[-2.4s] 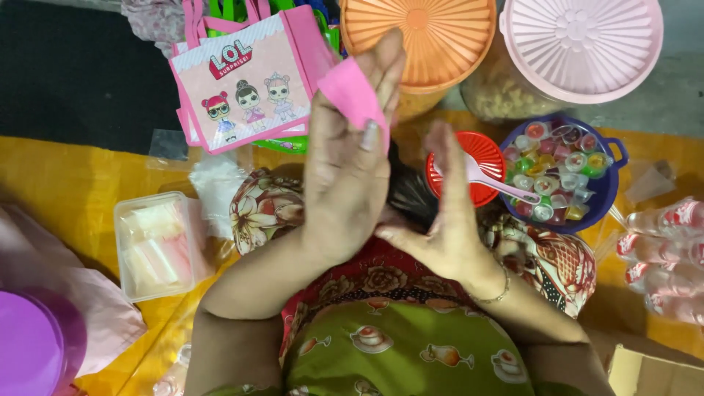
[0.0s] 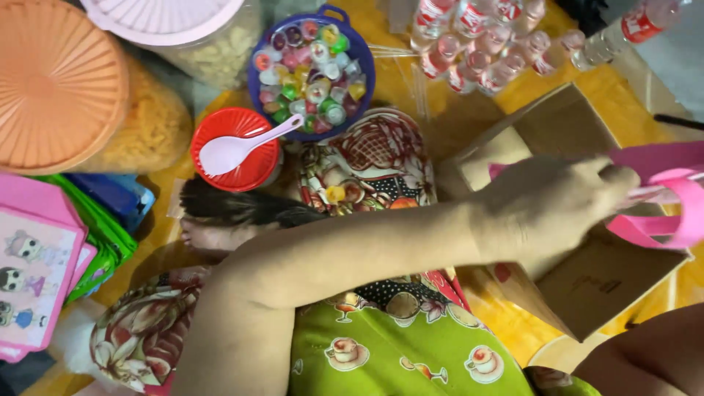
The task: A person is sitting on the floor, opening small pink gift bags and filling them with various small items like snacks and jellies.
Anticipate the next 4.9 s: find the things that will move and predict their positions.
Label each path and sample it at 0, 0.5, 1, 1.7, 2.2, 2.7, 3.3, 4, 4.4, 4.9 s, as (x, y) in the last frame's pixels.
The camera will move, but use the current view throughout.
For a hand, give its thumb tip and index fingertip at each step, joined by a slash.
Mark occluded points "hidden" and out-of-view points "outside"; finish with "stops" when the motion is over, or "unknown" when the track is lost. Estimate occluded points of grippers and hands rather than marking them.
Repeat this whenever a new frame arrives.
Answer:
pink cartoon gift bag: (665, 192) (607, 159) (525, 154) (495, 140) (506, 129) (483, 139) (449, 156) stops
left hand: (608, 204)/(600, 213) (555, 167)/(561, 164) (500, 167)/(503, 184) (451, 166)/(442, 150) (470, 124)/(468, 135) (434, 133)/(418, 127) (265, 240)/(263, 225) (66, 319)/(78, 329) (77, 330)/(51, 359) (74, 347)/(68, 362)

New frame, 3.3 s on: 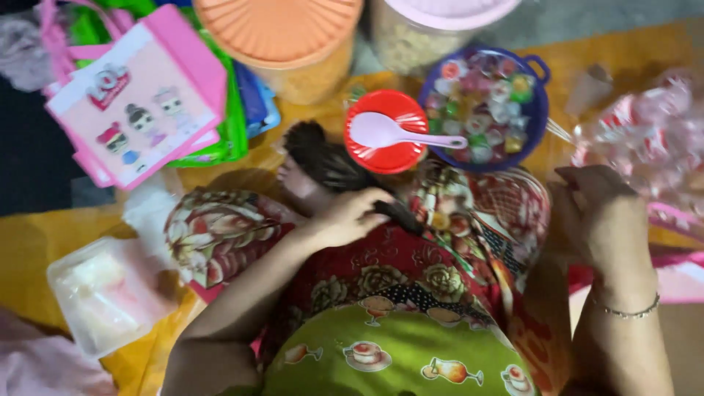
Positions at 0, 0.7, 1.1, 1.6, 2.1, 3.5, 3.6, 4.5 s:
left hand: (385, 218)/(390, 204) (182, 172)/(183, 184) (182, 184)/(148, 191) (163, 190)/(152, 198) (158, 190)/(147, 203) (135, 304)/(124, 304) (136, 303)/(123, 303) (133, 311)/(133, 291)
right hand: (558, 185)/(560, 172) (421, 201)/(419, 184) (412, 195)/(411, 180) (403, 192)/(402, 179) (401, 194)/(399, 181) (412, 198)/(417, 185) stops

